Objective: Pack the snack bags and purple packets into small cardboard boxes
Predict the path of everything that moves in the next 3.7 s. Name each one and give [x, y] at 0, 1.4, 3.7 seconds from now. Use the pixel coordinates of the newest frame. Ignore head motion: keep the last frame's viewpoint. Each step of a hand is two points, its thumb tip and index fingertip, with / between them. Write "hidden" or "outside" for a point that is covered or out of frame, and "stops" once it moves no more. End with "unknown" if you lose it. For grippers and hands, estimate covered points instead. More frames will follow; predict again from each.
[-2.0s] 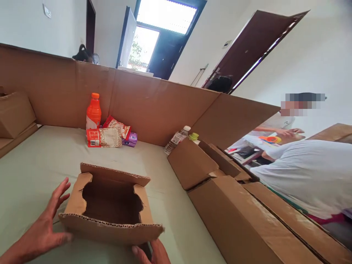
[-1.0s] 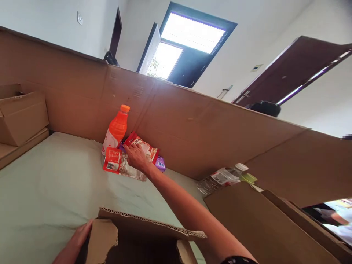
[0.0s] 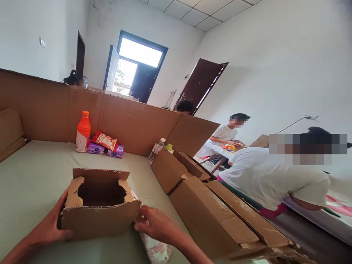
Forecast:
clear snack bag with red top: [150, 236] [152, 217] [177, 169]
left hand: [74, 229]/[70, 185] [68, 229]/[69, 195] [67, 220]/[77, 225]
right hand: [142, 225]/[140, 226] [137, 236]/[133, 221] [186, 178]/[179, 176]

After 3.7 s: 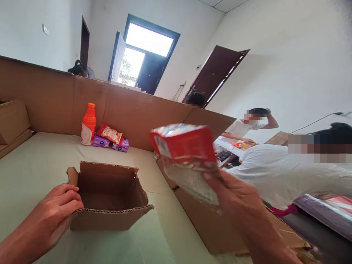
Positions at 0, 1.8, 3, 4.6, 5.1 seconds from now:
small plain cardboard box: [109, 197] [108, 195] [153, 166] [161, 163] [161, 163]
small cardboard box with printed flaps: [12, 121] [12, 121] [12, 121] [12, 121] [2, 122]
left hand: [74, 209]/[84, 215] [80, 196]/[78, 176] [94, 192]/[91, 179] [34, 154]/[19, 144] [9, 116]/[1, 109]
right hand: [199, 173]/[190, 170] [140, 199]/[135, 183] [161, 173]/[168, 165] [144, 194]/[145, 191] unknown

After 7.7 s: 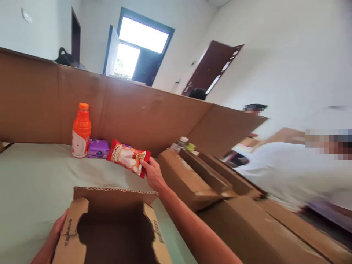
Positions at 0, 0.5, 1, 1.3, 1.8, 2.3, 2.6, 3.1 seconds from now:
red snack bag: [129, 158] [171, 231] [178, 247] [287, 203] [120, 219] [108, 241] [96, 240] [111, 253]
small cardboard box with printed flaps: hidden hidden hidden [113, 245] [111, 249] [116, 251] [111, 246] [111, 256]
right hand: [136, 157]/[135, 156] [202, 246]/[194, 229] [161, 223]/[163, 225] [266, 217]/[261, 203] [142, 229]/[144, 242] [118, 242]/[121, 241] [115, 252]/[107, 244] outside/[165, 226]

